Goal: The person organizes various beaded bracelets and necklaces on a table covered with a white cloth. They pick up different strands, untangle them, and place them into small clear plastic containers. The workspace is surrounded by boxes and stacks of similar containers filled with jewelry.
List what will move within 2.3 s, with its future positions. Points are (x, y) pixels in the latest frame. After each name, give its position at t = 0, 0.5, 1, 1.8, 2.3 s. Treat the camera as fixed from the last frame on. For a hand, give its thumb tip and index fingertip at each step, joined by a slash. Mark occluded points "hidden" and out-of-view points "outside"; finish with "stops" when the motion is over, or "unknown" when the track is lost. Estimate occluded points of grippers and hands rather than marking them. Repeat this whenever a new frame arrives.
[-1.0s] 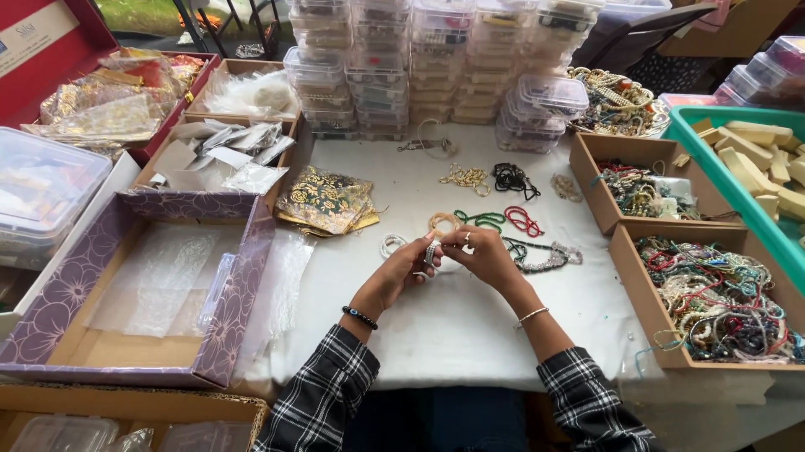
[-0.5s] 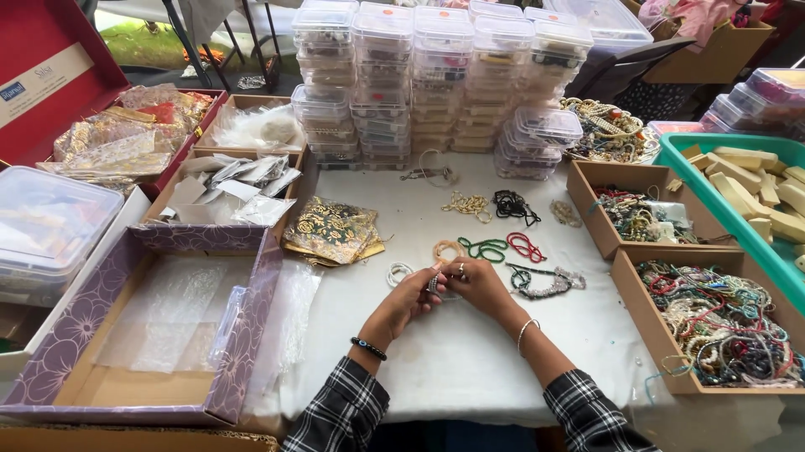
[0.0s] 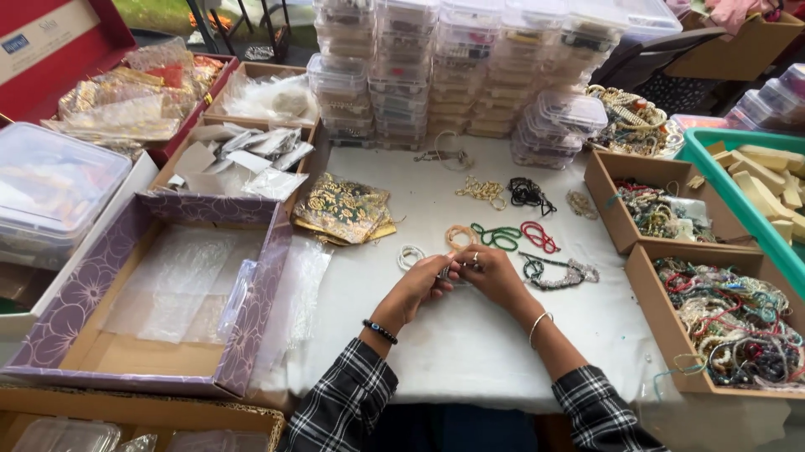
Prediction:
silver and white beaded bracelet: (447, 270) (445, 270) (445, 272) (441, 255) (452, 252)
left hand: (449, 255)/(457, 271) (447, 256)/(453, 271) (448, 257)/(455, 273) (435, 239)/(440, 252) (456, 254)/(461, 253)

